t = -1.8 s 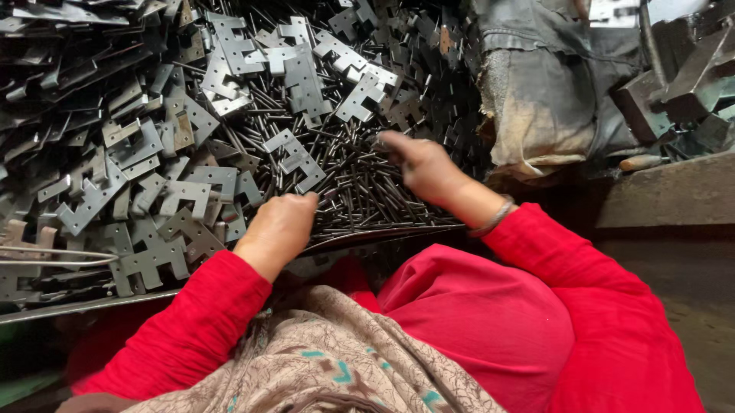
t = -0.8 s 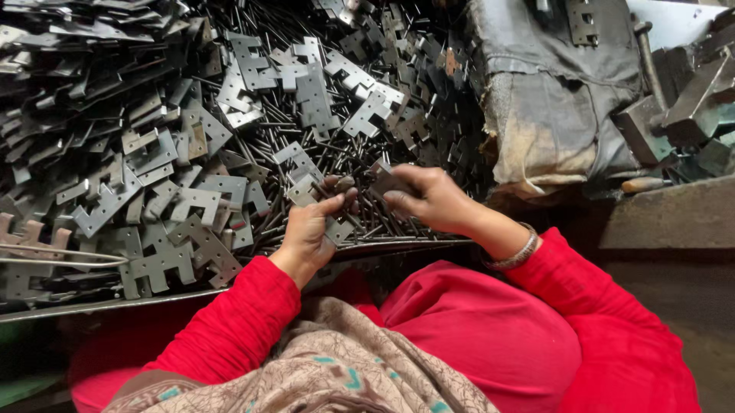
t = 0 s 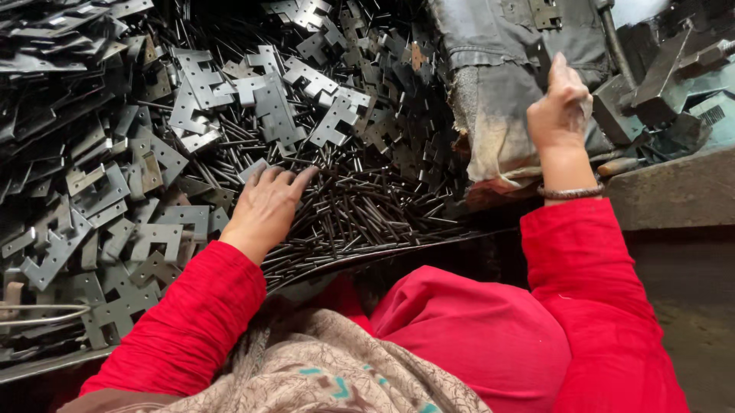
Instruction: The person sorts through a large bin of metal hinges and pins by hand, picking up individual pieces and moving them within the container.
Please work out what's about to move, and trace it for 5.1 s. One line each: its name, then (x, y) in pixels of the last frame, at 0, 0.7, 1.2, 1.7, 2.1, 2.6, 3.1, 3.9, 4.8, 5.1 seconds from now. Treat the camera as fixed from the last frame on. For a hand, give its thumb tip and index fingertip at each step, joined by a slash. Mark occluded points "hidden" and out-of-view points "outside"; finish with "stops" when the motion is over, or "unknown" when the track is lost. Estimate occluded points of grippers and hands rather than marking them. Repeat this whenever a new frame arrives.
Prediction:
steel hinge leaf: (547, 63) (520, 100) (520, 100) (520, 100) hidden hidden hidden hidden hidden hidden
steel hinge leaf: (549, 63) (528, 101) (528, 101) (528, 101) hidden hidden hidden hidden hidden hidden
steel hinge leaf: (255, 172) (234, 165) (279, 150) (280, 161) (304, 183) (514, 65) (528, 93) stops
steel hinge leaf: hidden (363, 118) (392, 124) (391, 144) (318, 181) (517, 67) (532, 92) stops
steel hinge leaf: hidden hidden hidden hidden hidden hidden (205, 198) (241, 210) (214, 229) (262, 227)
steel hinge leaf: (334, 120) (334, 120) (334, 120) (334, 120) (334, 120) (334, 120) (334, 120) (366, 163) (354, 153) (288, 221)
left hand: (289, 200)/(310, 162) (208, 139)/(224, 127) (307, 171)/(293, 135) (298, 163)/(295, 142) (291, 161)/(321, 156) (250, 221)/(225, 189) (262, 230)/(225, 211) (243, 221)/(246, 208) (262, 233)/(258, 177) (309, 196)/(314, 181)
right hand: (546, 94)/(553, 60) (380, 132)/(373, 125) (408, 104)/(399, 101) (400, 138)/(398, 127) (345, 209)/(326, 163) (524, 78)/(532, 45) (377, 113)/(350, 95) (392, 180)/(367, 162) (372, 179)/(362, 161) (327, 239)/(303, 200)

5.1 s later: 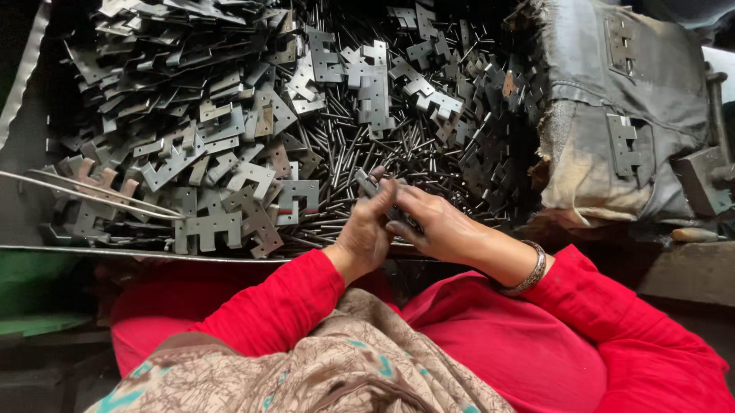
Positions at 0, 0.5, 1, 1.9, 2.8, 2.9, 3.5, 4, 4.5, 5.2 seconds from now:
steel hinge leaf: (374, 190) (662, 117) (678, 130) (640, 138) (640, 138) (640, 138) hidden hidden hidden hidden
steel hinge leaf: (385, 195) (652, 114) (675, 130) (643, 138) (643, 138) (643, 138) hidden hidden hidden hidden
steel hinge leaf: hidden hidden (333, 202) (245, 114) (366, 189) (388, 198) (608, 88) (612, 126) stops
steel hinge leaf: hidden hidden hidden (450, 112) (446, 163) (424, 165) (610, 89) (616, 126) stops
steel hinge leaf: hidden hidden hidden hidden hidden hidden hidden (286, 145) (379, 225) (300, 191)
left hand: (388, 183)/(392, 170) (330, 208)/(324, 188) (336, 192)/(330, 182) (268, 159)/(263, 96) (383, 175)/(391, 160) (383, 173)/(402, 161) (323, 233)/(326, 195) (287, 116)/(297, 113) (366, 224)/(367, 224) (305, 166)/(309, 167)
right hand: (393, 226)/(383, 184) (610, 133)/(622, 104) (672, 139)/(688, 111) (438, 146)/(444, 137) (445, 164)/(442, 131) (427, 174)/(426, 136) (602, 126)/(621, 84) (476, 161)/(476, 135) (473, 183)/(469, 157) (495, 183)/(484, 170)

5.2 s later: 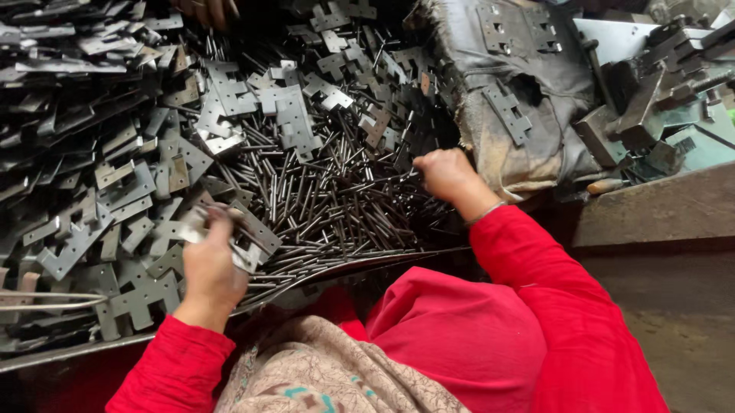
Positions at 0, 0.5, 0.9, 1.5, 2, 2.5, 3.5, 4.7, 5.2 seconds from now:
steel hinge leaf: (224, 235) (230, 233) (256, 254) (315, 180) (570, 91) (593, 108) (574, 107) (508, 63) (530, 85)
steel hinge leaf: (411, 174) (343, 183) (363, 154) (318, 175) (572, 91) (596, 109) (575, 108) (509, 64) (532, 85)
steel hinge leaf: hidden (328, 193) (314, 218) stops
left hand: (223, 208)/(228, 208) (240, 215)/(246, 205) (257, 229)/(277, 206) (309, 188)/(332, 178) (243, 237)/(267, 205) (351, 204)/(358, 170) (430, 89)/(437, 83) (392, 151)/(400, 126) (259, 217)/(258, 181)
right hand: (425, 179)/(413, 167) (358, 175)/(350, 160) (370, 174)/(371, 163) (357, 211)/(329, 170) (560, 106)/(579, 77) (577, 118)/(614, 87) (565, 119)/(591, 97) (496, 80)/(497, 68) (385, 160)/(375, 136)

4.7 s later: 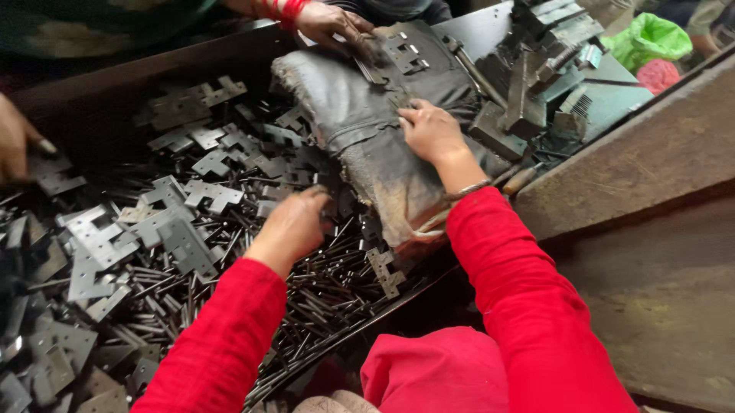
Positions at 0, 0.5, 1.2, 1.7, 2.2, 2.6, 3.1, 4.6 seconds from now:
steel hinge leaf: (404, 103) (431, 117) (431, 117) hidden hidden hidden hidden hidden
steel hinge leaf: (407, 103) (434, 116) (434, 116) hidden hidden hidden hidden hidden
steel hinge leaf: hidden hidden (229, 364) (151, 380) (168, 360) (228, 338) (327, 173) hidden
steel hinge leaf: hidden hidden hidden (223, 256) (229, 232) (231, 340) (328, 175) hidden
steel hinge leaf: hidden hidden hidden hidden hidden hidden (85, 335) outside
left hand: (328, 225)/(327, 199) (216, 350)/(202, 315) (224, 373)/(220, 339) (111, 382)/(120, 374) (160, 367)/(154, 343) (201, 326)/(239, 311) (136, 321)/(110, 326) (136, 359)/(107, 307)
right hand: (401, 121)/(399, 109) (319, 243)/(302, 224) (310, 294)/(287, 276) (267, 253)/(233, 257) (241, 246)/(231, 228) (253, 350)/(223, 328) (345, 191)/(333, 159) (304, 222)/(295, 222)

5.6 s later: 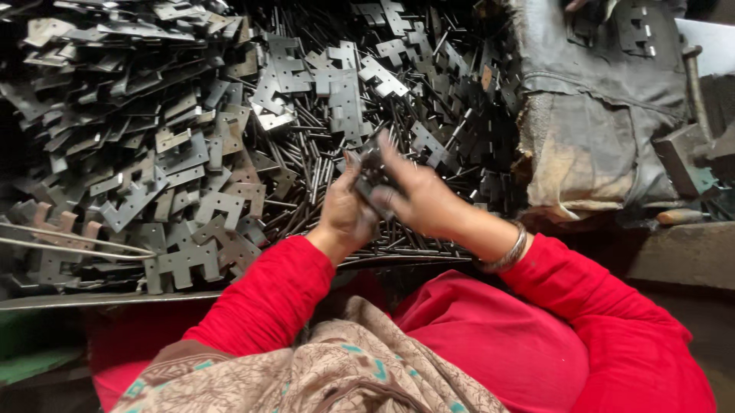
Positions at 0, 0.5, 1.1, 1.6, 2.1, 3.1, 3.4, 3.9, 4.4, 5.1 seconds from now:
steel hinge leaf: (367, 172) (630, 59) (626, 108) hidden hidden hidden hidden hidden hidden hidden
steel hinge leaf: (373, 170) (633, 60) (630, 108) hidden hidden hidden hidden hidden hidden hidden
steel hinge leaf: hidden (271, 164) (324, 169) (253, 143) (330, 167) (406, 136) (624, 52) (592, 107) stops
steel hinge leaf: (346, 101) (346, 101) (357, 105) (362, 132) (381, 178) (408, 139) (627, 52) (595, 107) stops
steel hinge leaf: hidden hidden hidden hidden hidden hidden hidden (310, 177) (284, 167) (269, 165)
steel hinge leaf: hidden hidden hidden hidden hidden hidden (342, 181) (350, 185) (409, 171) (425, 150)
left hand: (350, 155)/(379, 157) (282, 223)/(268, 188) (300, 192)/(302, 174) (287, 159)/(296, 119) (323, 166)/(333, 157) (366, 213)/(363, 174) (260, 220)/(248, 186) (291, 178)/(287, 155) (300, 157)/(306, 123) (283, 143)/(290, 140)
right hand: (385, 187)/(386, 126) (607, 92)/(630, 49) (377, 118)/(335, 101) (383, 140)/(367, 129) (393, 166)/(388, 155) (429, 154)/(418, 122) (605, 93)/(630, 56) (354, 208)/(340, 169) (431, 176)/(409, 149) (434, 163)/(427, 135)

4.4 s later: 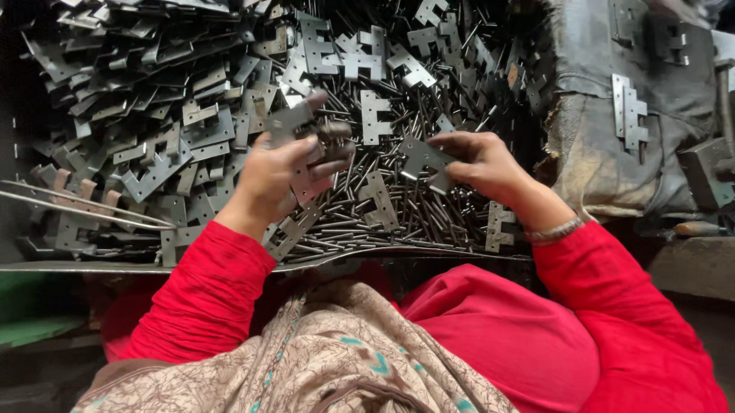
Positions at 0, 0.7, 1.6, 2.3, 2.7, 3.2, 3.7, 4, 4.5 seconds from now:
steel hinge leaf: (378, 200) (378, 200) (378, 200) (379, 196) (452, 158) (427, 150) (415, 164) (623, 90) (628, 130)
steel hinge leaf: (301, 147) (283, 144) (618, 75) (595, 106) stops
steel hinge leaf: (426, 163) (446, 143) (619, 76) (599, 106) stops
steel hinge leaf: hidden hidden (300, 190) (288, 131) (324, 176) (288, 175) (410, 159) (618, 89) (624, 129)
steel hinge leaf: hidden hidden hidden hidden hidden hidden hidden (287, 163) (358, 180)
left hand: (316, 138)/(325, 103) (299, 123)/(306, 120) (310, 217)/(316, 213) (295, 110)/(299, 85) (320, 201)/(321, 167) (292, 144)/(302, 139) (403, 199)/(390, 163) (291, 193)/(282, 149) (340, 170)/(344, 162)
right hand: (447, 170)/(427, 141) (453, 157)/(447, 127) (602, 128)/(627, 81) (384, 208)/(376, 179) (468, 158)/(463, 150) (436, 167)/(435, 144) (437, 172)/(420, 145) (618, 115)/(637, 91) (461, 125)/(465, 100)

